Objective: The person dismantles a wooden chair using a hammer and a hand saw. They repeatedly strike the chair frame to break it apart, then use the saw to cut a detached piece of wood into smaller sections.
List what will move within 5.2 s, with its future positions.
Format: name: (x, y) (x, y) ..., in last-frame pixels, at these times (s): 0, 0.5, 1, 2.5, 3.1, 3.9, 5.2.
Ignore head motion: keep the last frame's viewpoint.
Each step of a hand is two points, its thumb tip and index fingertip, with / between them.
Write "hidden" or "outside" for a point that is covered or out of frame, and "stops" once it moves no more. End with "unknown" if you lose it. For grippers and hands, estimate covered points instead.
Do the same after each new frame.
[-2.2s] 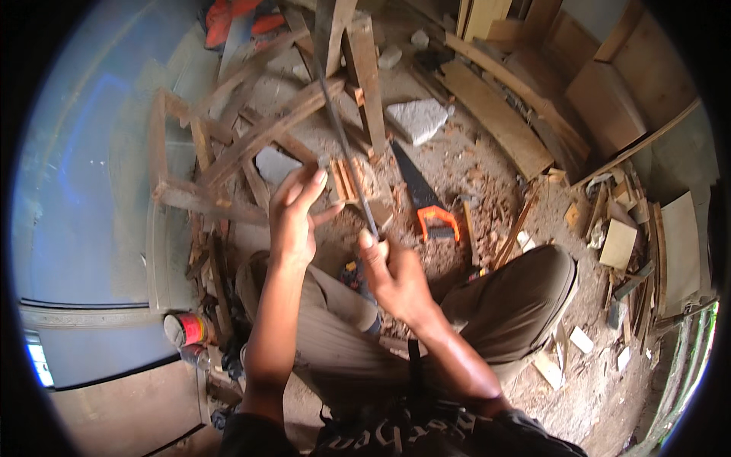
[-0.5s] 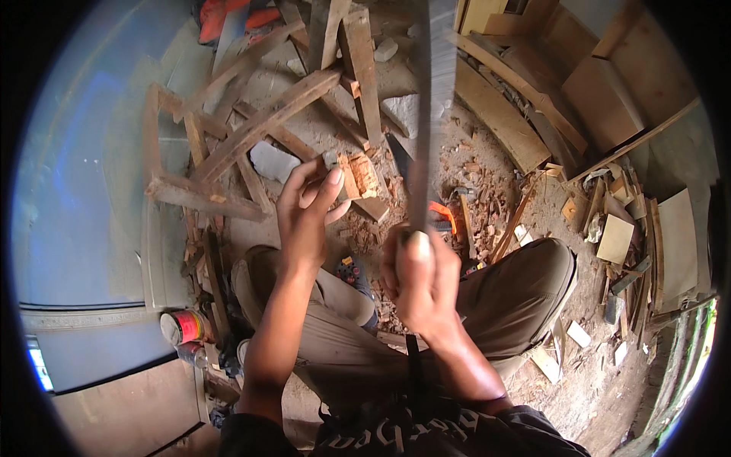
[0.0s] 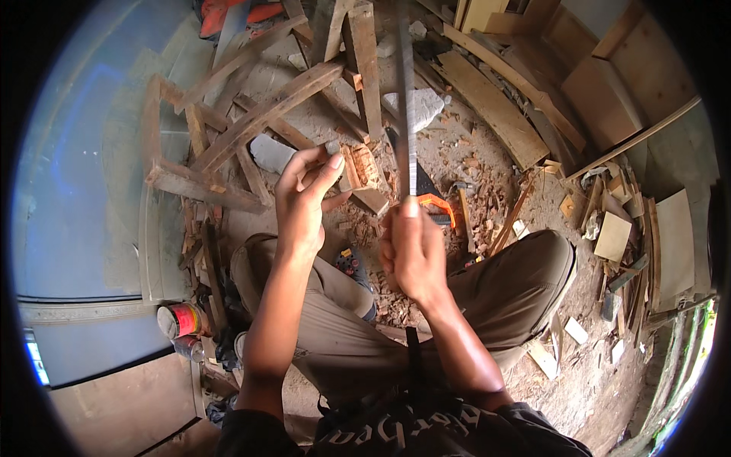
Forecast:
machete with wooden handle: (409, 143) (403, 185) (365, 176) (358, 179) (350, 165) (360, 185) (405, 218)
notched wooden plank: (348, 168) (355, 170) (349, 169) (336, 173) (318, 172) (345, 184) (315, 187)
left hand: (333, 154)/(331, 151) (344, 161)/(341, 152) (333, 156)/(334, 154) (311, 155)/(316, 157) (291, 156)/(297, 162) (330, 154)/(326, 157) (279, 180)/(284, 172)
right hand: (408, 202)/(386, 229) (418, 213)/(390, 243) (376, 234)/(372, 257) (382, 224)/(366, 266) (375, 219)/(366, 257) (380, 231)/(379, 260) (387, 235)/(376, 243)

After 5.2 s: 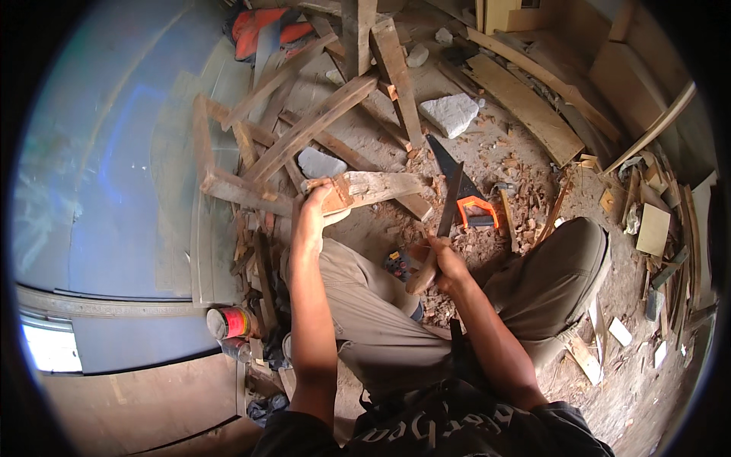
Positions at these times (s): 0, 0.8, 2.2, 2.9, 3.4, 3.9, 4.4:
machete with wooden handle: (447, 217) (516, 207) (557, 208) (464, 174) (457, 193) (451, 209) (416, 181)
notched wooden plank: (360, 189) (422, 223) (256, 240) (272, 255) (288, 246) (261, 226) (225, 158)
left hand: (327, 183)/(331, 176) (311, 272)/(341, 214) (230, 277)/(215, 181) (299, 276)/(252, 221) (252, 264)/(271, 216) (266, 207)/(274, 190) (267, 134)/(249, 136)
right hand: (431, 234)/(420, 242) (504, 191)/(493, 194) (473, 293)/(450, 274) (417, 227)/(411, 232) (435, 213)/(425, 215) (432, 219)/(428, 238) (414, 234)/(421, 232)

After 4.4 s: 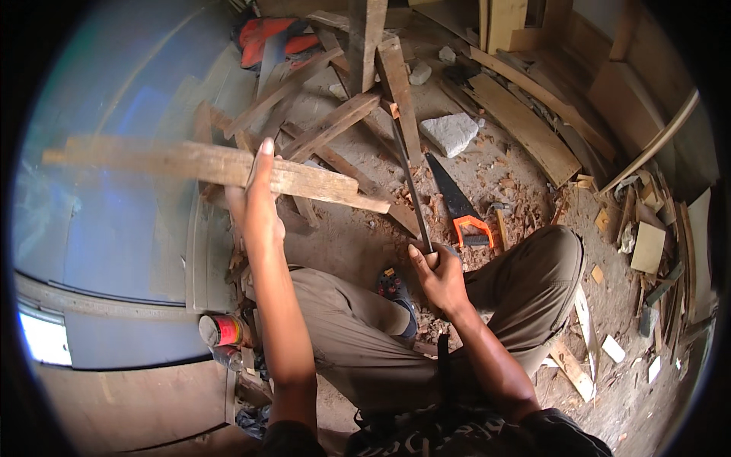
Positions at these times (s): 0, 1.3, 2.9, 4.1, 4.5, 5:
machete with wooden handle: (415, 200) (426, 234) (460, 218) (444, 58) outside (470, 36)
notched wooden plank: (228, 168) (335, 229) (266, 247) (328, 215) (295, 170) (331, 110)
left hand: (270, 147)/(253, 148) (310, 181)/(329, 176) (225, 226)/(242, 225) (366, 220)/(381, 217) (315, 224)/(261, 180) (361, 172)/(329, 131)
right hand: (410, 252)/(417, 251) (407, 280)/(405, 248) (414, 275)/(443, 234) (405, 122)/(423, 85) (312, 43)/(338, 5) (451, 117)/(453, 111)

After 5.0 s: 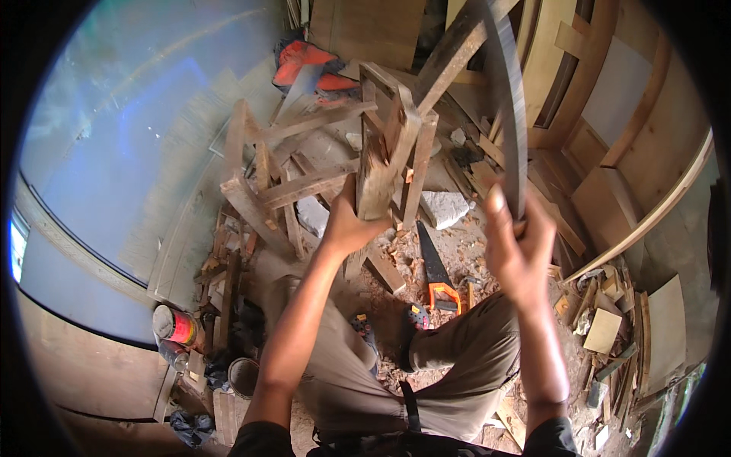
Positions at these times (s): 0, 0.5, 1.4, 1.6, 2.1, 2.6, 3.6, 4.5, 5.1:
machete with wooden handle: (515, 149) (438, 229) (413, 269) (414, 266) (415, 258) (403, 274) (410, 276) (423, 265) (420, 269)
notched wooden plank: (380, 160) (383, 250) (376, 272) (380, 274) (378, 278) stops
left hand: (388, 218)/(371, 176) (375, 277)/(360, 251) (366, 292)/(356, 273) (369, 290)/(359, 276) (369, 294)/(358, 276) stops
right hand: (491, 195)/(487, 192) (444, 252)/(443, 253) (419, 284)/(421, 293) (418, 282)/(421, 290) (414, 276)/(417, 284) (412, 286)/(417, 293) (419, 289)/(420, 299) (418, 282)/(418, 290) (415, 289)/(417, 295)

